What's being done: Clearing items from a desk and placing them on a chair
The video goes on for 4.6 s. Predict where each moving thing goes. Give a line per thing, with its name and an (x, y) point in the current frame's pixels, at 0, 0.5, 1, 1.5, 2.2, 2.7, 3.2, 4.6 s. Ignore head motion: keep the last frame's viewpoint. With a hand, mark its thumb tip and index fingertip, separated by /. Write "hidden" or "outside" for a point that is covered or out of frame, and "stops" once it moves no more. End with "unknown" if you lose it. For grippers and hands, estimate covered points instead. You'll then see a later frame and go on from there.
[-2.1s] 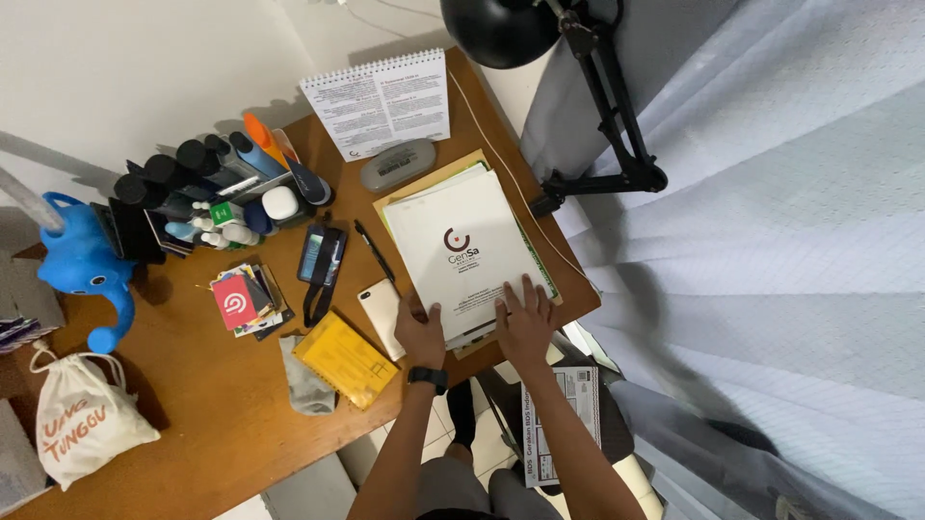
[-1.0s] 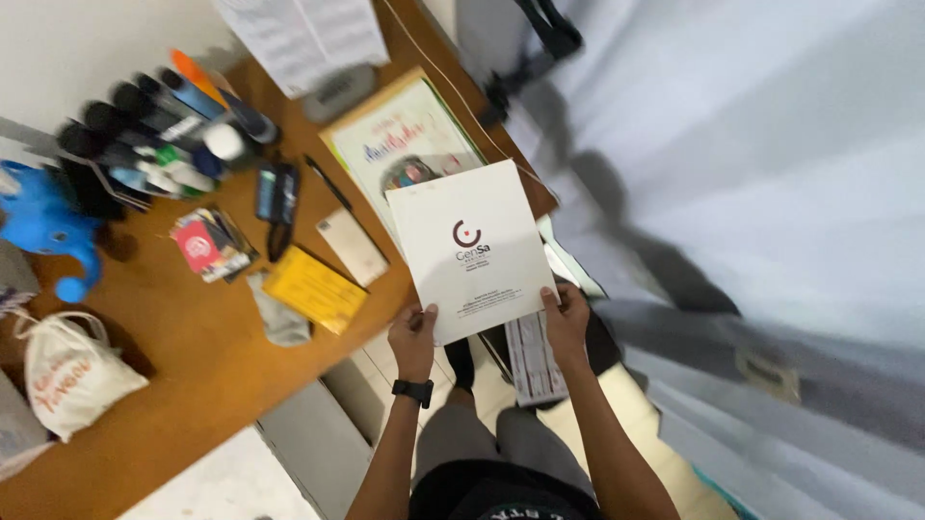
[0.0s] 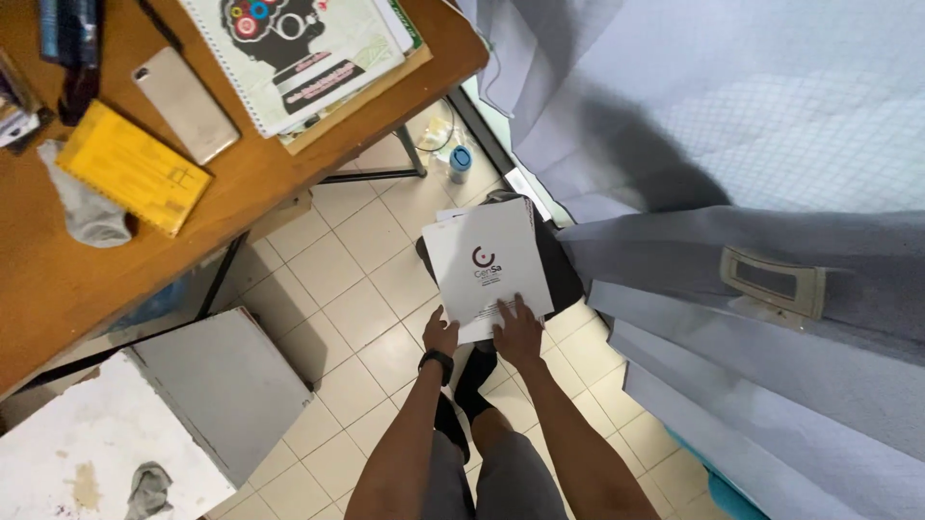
spiral book with head illustration: (289, 32) (289, 32) (289, 32) outside (289, 95) (469, 258) (490, 275) (491, 266)
left hand: (456, 321)/(441, 307) (392, 337)/(391, 322) (235, 99)/(229, 105) (244, 62)/(243, 89) (241, 175)/(234, 172) (450, 357)/(435, 342) (469, 339)/(461, 331) (244, 139)/(240, 124)
right hand: (496, 326)/(498, 301) (465, 294)/(465, 281) (300, 89)/(298, 61) (298, 77)/(295, 57) (343, 136)/(369, 133) (538, 345)/(567, 318) (537, 333)/(550, 316) (340, 100)/(343, 92)

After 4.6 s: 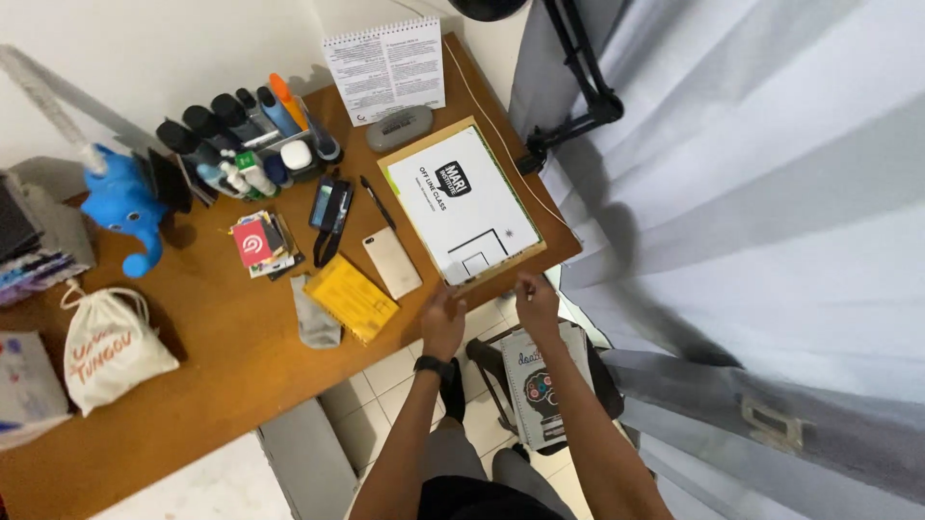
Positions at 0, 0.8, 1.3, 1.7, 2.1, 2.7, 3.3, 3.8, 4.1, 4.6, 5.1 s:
white MARI class booklet: (462, 207) (460, 211) (463, 225) (469, 236) (480, 248) (559, 367) (564, 405) (551, 389) stops
left hand: (464, 301)/(457, 289) (455, 259)/(435, 241) (436, 262)/(423, 254) (443, 279)/(430, 276) (449, 266)/(434, 267) (527, 399)/(513, 379) (534, 432)/(521, 413) (545, 441)/(525, 425) (540, 460)/(533, 445) (509, 417)/(507, 403) (475, 242)/(456, 233)
right hand: (520, 283)/(519, 277) (511, 238)/(529, 234) (519, 248)/(529, 247) (514, 259)/(523, 267) (520, 278)/(528, 278) (615, 421)/(617, 414) (611, 454)/(613, 449) (586, 445)/(592, 441) (587, 470)/(589, 462) (565, 413)/(560, 407) (530, 250)/(540, 237)

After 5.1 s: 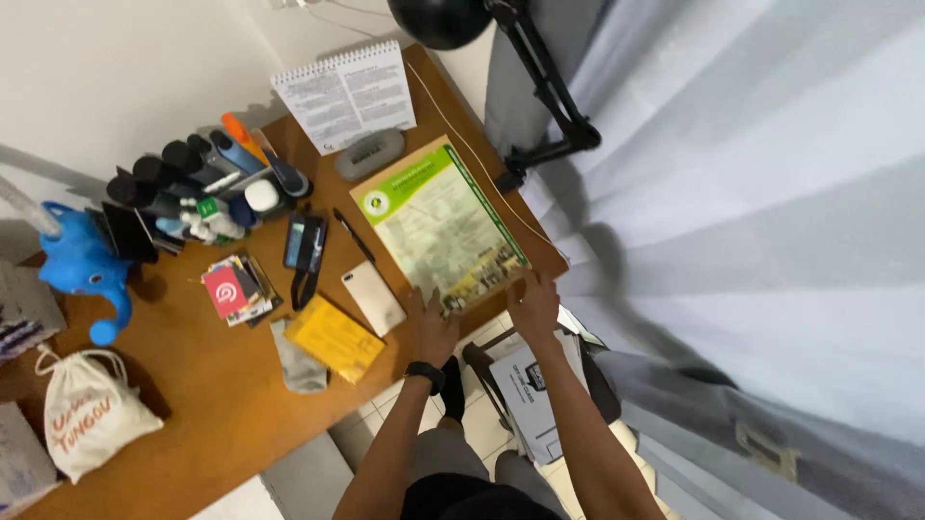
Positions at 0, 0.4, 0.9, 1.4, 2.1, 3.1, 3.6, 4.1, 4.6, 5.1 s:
green brochure: (442, 228) (443, 233) (445, 234) (494, 294) (565, 434) (543, 401) stops
large brown envelope: (400, 166) (400, 166) (400, 166) (400, 166) (400, 166) (400, 166) (400, 166) (400, 166) (443, 222) (445, 225)
left hand: (450, 295)/(430, 281) (458, 301)/(437, 278) (448, 291)/(430, 269) (450, 344)/(438, 325) (537, 470)/(527, 451) (534, 497)/(529, 483) (477, 435)/(476, 420) (449, 304)/(429, 292) (449, 301)/(428, 286) (441, 303)/(426, 288)
right hand: (510, 289)/(520, 273) (499, 263)/(521, 245) (498, 260)/(512, 248) (569, 346)/(575, 329) (629, 490)/(634, 477) (585, 504)/(581, 492) (552, 428)/(546, 420) (513, 283)/(523, 261) (517, 269)/(530, 257) (485, 270)/(490, 271)

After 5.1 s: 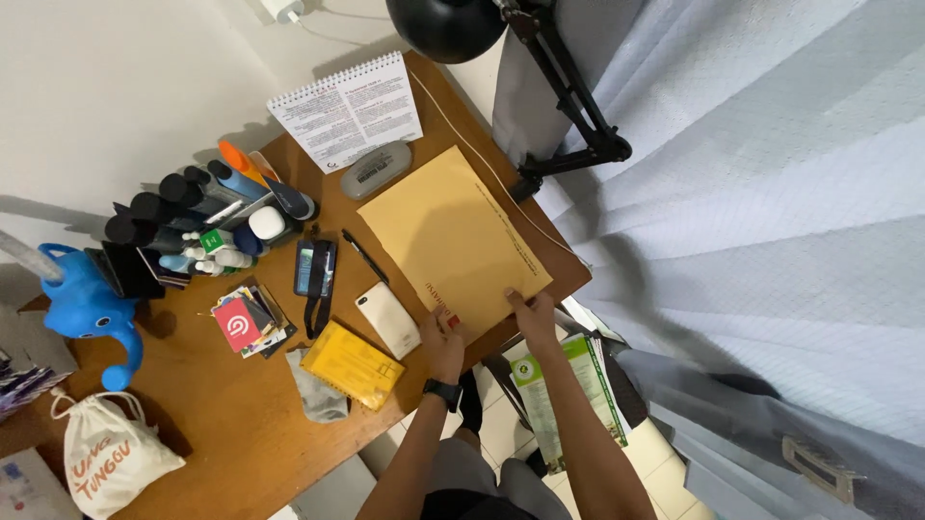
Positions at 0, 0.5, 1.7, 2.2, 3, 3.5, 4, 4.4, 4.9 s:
large brown envelope: (455, 246) (488, 296) (570, 415) (562, 405) (570, 400) stops
left hand: (455, 323)/(437, 307) (463, 350)/(439, 334) (543, 431)/(534, 416) (531, 436)/(530, 431) outside outside outside (378, 503)/(381, 479) (363, 432)/(366, 416)
right hand: (500, 289)/(506, 289) (554, 354)/(559, 337) (623, 473)/(626, 463) (602, 473)/(611, 462) outside outside outside/(483, 508) (449, 477)/(442, 466) (414, 371)/(412, 365)

